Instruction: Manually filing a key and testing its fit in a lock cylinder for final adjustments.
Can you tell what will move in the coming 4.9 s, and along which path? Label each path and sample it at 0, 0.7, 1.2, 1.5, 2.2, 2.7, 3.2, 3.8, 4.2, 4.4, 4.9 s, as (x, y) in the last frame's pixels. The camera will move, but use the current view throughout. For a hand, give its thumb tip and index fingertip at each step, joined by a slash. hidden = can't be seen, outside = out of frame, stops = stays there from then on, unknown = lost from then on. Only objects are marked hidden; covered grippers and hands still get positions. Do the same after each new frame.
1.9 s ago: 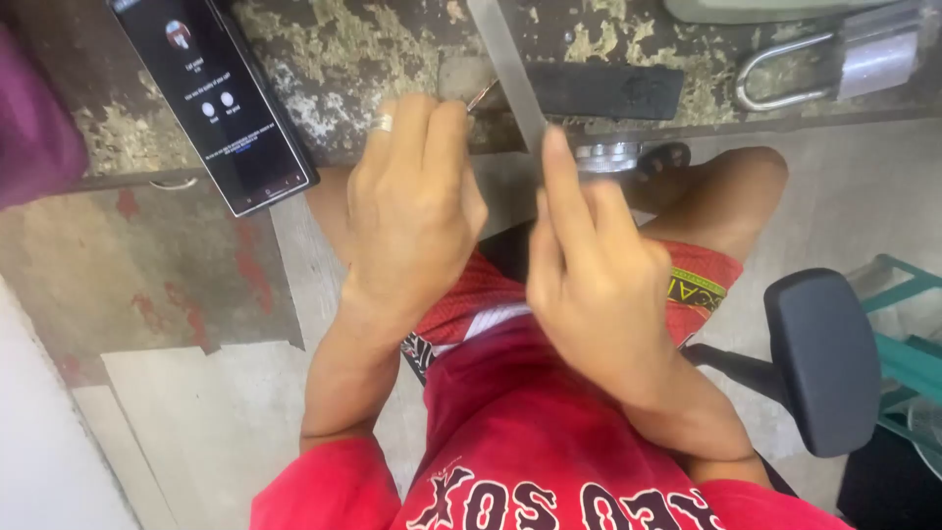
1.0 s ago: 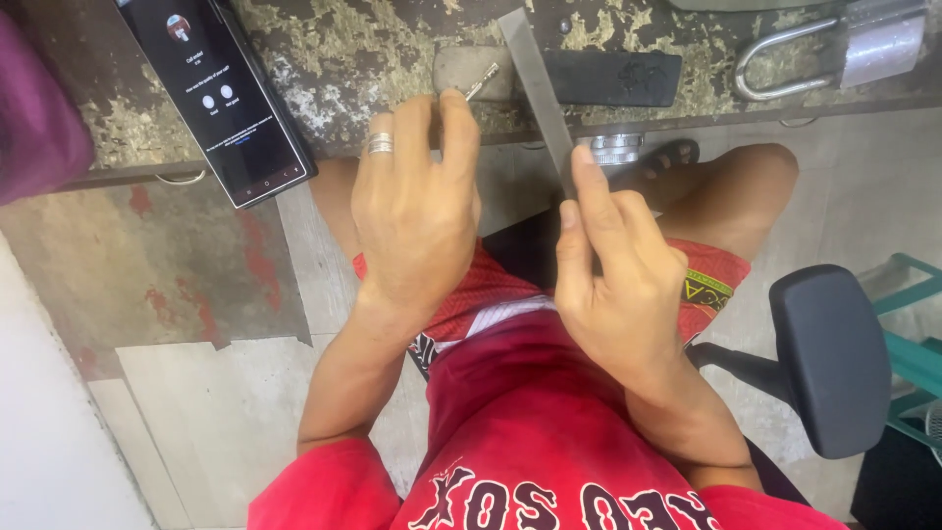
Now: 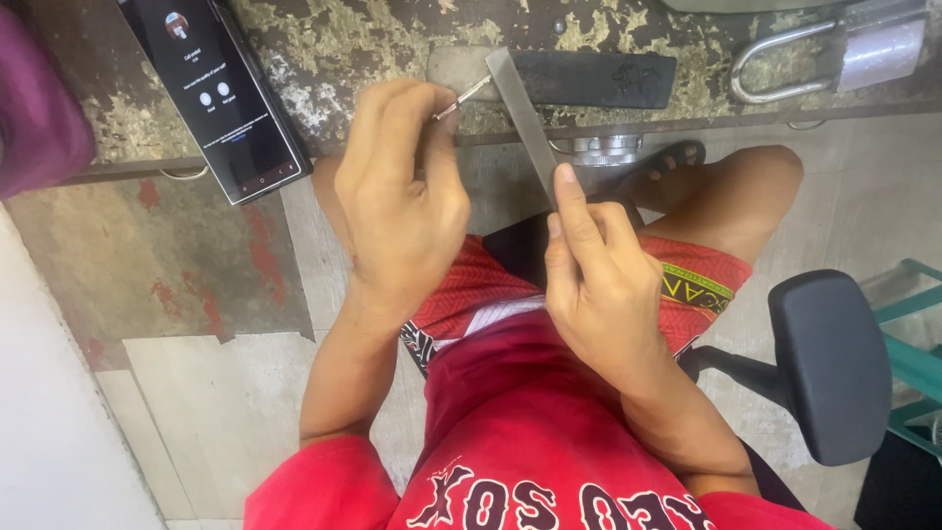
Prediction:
small metal key: (464, 97) (438, 71) (461, 118) (469, 115) (470, 108) (471, 108) (470, 126) (480, 100) (490, 74) (476, 91) (484, 95)
flat metal file with black handle: (545, 159) (566, 145) (602, 149) (602, 155) (500, 113) (505, 114) (521, 193) (570, 138) (533, 189) (504, 82) (508, 72)
flat black and gray filing block: (556, 78) (556, 78) (578, 78) (587, 69) stops
left hand: (433, 110)/(449, 105) (416, 90)/(413, 52) (441, 143)/(451, 117) (446, 136)/(452, 127) (431, 137)/(456, 119) (431, 140)/(460, 118) (417, 150)/(461, 140) (429, 129)/(461, 116) (416, 129)/(459, 103) (422, 125)/(461, 103) (420, 133)/(464, 124)
right hand: (561, 223)/(565, 175) (585, 202)/(585, 160) (627, 197)/(625, 154) (620, 204)/(624, 159) (540, 190)/(523, 130) (535, 195)/(523, 133) (545, 252)/(536, 200) (594, 202)/(585, 151) (565, 249)/(553, 194) (531, 171)/(522, 95) (532, 158)/(528, 87)

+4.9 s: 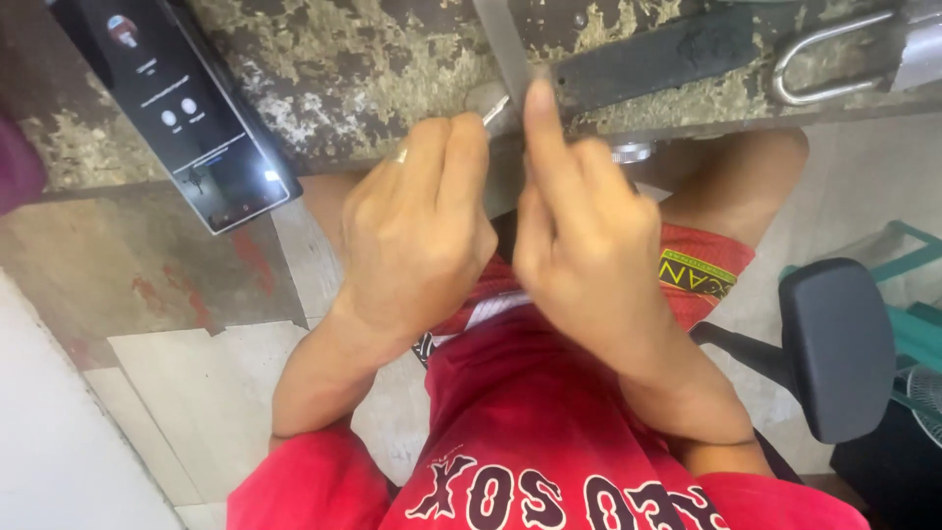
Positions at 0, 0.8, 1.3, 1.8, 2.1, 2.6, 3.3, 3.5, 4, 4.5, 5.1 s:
small metal key: (495, 110) (509, 96) (508, 92) (493, 120) (487, 117) (490, 119) (494, 113) (513, 91) stops
flat metal file with black handle: (517, 77) (540, 206) (541, 207) (541, 152) (502, 61) (509, 94) (528, 93) (543, 195) (540, 204) (539, 199) (530, 174)
left hand: (424, 157)/(472, 143) (421, 169)/(466, 151) (422, 163)/(466, 161) (428, 166)/(469, 157) (429, 158)/(470, 157) (429, 163)/(471, 146) (442, 167)/(465, 166) (426, 172)/(466, 173) (427, 171)/(464, 155) (430, 160)/(464, 146) (429, 169)/(471, 141)
right hand: (543, 168)/(543, 96) (565, 277)/(565, 223) (568, 277)/(565, 223) (565, 230)/(563, 171) (529, 163)/(528, 79) (540, 185)/(534, 117) (551, 183)/(554, 108) (572, 263)/(565, 209) (567, 271)/(563, 217) (566, 269)/(562, 215) (551, 243)/(554, 187)

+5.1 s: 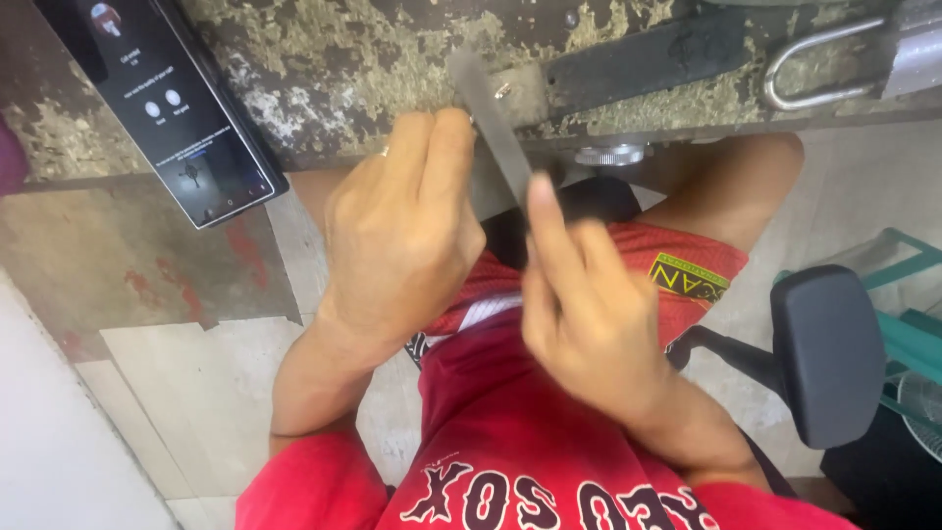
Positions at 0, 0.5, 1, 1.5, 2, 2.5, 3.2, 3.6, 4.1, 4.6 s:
small metal key: (499, 93) (499, 91) (497, 92) (499, 93) (497, 94) (479, 118) (477, 114) (480, 121) (476, 119) (481, 110)
flat metal file with black handle: (517, 174) (521, 177) (530, 204) (532, 207) (525, 185) (536, 184) (504, 114) (495, 101) (492, 109) (521, 73)
left hand: (415, 167)/(457, 139) (414, 156)/(452, 149) (409, 162)/(456, 154) (407, 170)/(457, 165) (421, 165)/(455, 152) (428, 165)/(455, 157) (411, 167)/(457, 156) (428, 158)/(459, 166) (436, 163)/(455, 152) (432, 170)/(452, 149)
right hand: (538, 243)/(540, 187) (550, 248)/(545, 193) (550, 271)/(554, 219) (554, 276)/(558, 223) (549, 260)/(553, 206) (559, 255)/(562, 204) (538, 200)/(531, 134) (531, 190)/(525, 125) (527, 199)/(522, 137) (549, 150)/(550, 92)

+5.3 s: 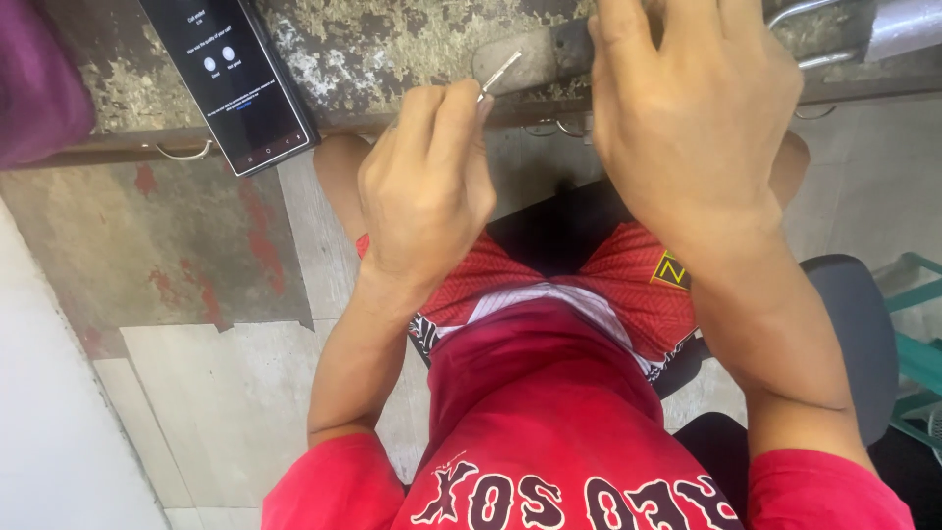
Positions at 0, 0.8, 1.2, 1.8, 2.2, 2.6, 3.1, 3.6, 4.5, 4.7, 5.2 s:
small metal key: (495, 77) (556, 112) (624, 128) (936, 153) outside outside (852, 229) (726, 260) (667, 228) (674, 226) (653, 229)
flat metal file with black handle: (589, 26) (662, 13) stops
silver long-shackle padlock: (868, 29) (868, 29) (868, 29) (868, 29) (886, 25) (896, 42) (716, 205) (642, 214) (607, 201) (608, 200) (599, 199)
left hand: (471, 104)/(471, 98) (534, 139)/(546, 135) (592, 154)/(604, 136) (913, 131)/(933, 72) (894, 76)/outside (907, 71)/(903, 12) (741, 246)/(728, 167) (650, 221)/(637, 171) (625, 196)/(600, 175) (609, 197)/(598, 171) (604, 203)/(584, 174)
right hand: (624, 8)/outside (600, 177)/(620, 131) (602, 184)/(631, 170) outside outside outside (893, 243)/(892, 233) (755, 277)/(769, 261) (693, 236)/(710, 263) (690, 237)/(705, 258) (669, 246)/(678, 263)

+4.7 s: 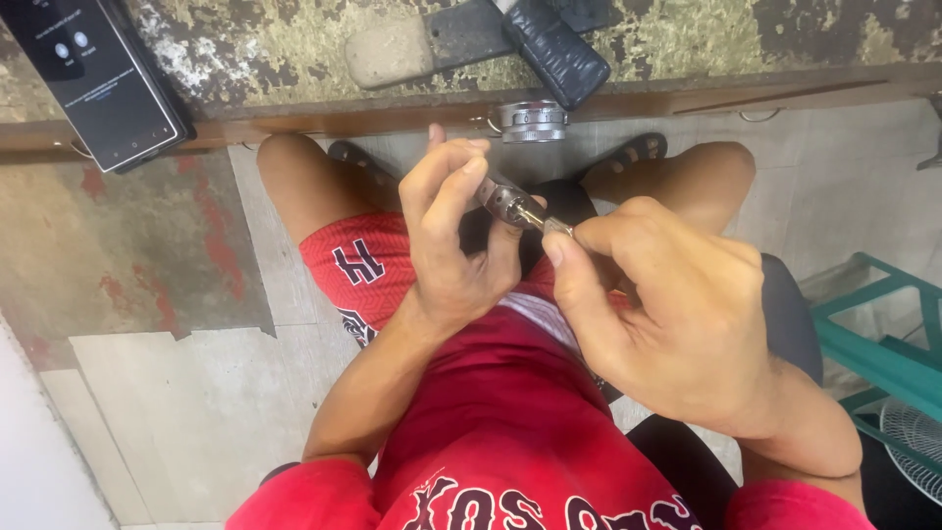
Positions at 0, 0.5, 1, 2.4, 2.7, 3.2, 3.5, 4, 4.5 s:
small metal key: (548, 225) (530, 228) (518, 237) (533, 232) (523, 230) (523, 227) (523, 229) (534, 235) (535, 232)
left hand: (505, 196)/(475, 169) (497, 202)/(460, 171) (492, 193)/(452, 168) (512, 198)/(462, 168) (530, 193)/(462, 161) (533, 191)/(465, 157) (533, 192)/(466, 159) (533, 191)/(462, 160) (532, 194)/(473, 168)
right hand: (563, 236)/(580, 258) (544, 246)/(558, 263) (527, 256)/(548, 269) (544, 249)/(566, 267) (529, 251)/(546, 258) (526, 245)/(549, 255) (526, 248)/(550, 260) (542, 258)/(568, 272) (541, 247)/(563, 274)

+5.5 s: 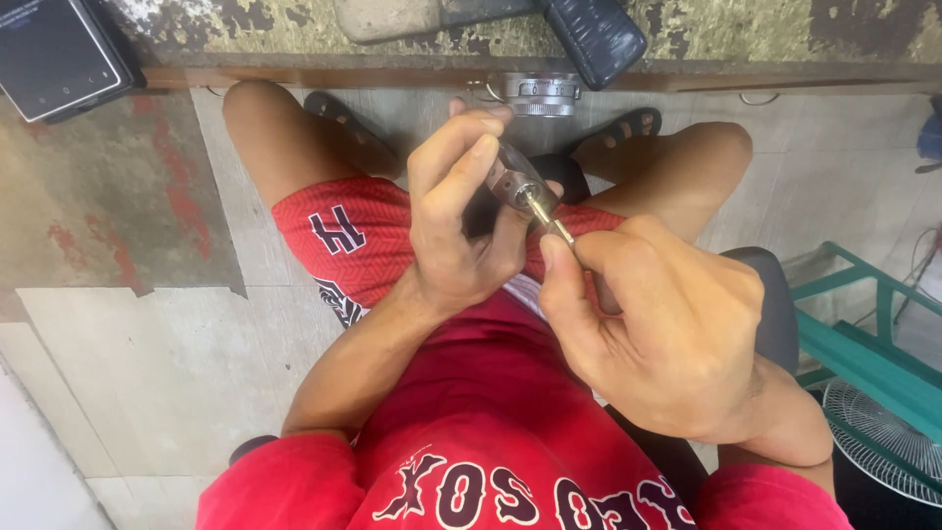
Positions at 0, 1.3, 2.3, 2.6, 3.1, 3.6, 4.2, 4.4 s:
small metal key: (552, 222) (776, 260) (933, 199) outside (478, 90) (353, 16) outside outside
flat metal file with black handle: (580, 18) (580, 18) (580, 18) (580, 18) (580, 18) (515, 31) (452, 44) (444, 100)
silver long-shackle padlock: (518, 180) (573, 196) outside outside outside stops
left hand: (534, 173)/(482, 148) (614, 207)/(580, 161) (879, 57)/outside (896, 24)/outside (473, 127)/(510, 101) (332, 40)/(325, 40) (281, 22)/(310, 10) (255, 32)/(309, 4)
right hand: (554, 242)/(582, 266) (800, 253)/(822, 320) outside outside (490, 160)/(488, 136) outside (474, 128)/(461, 50) (468, 181)/(449, 101)

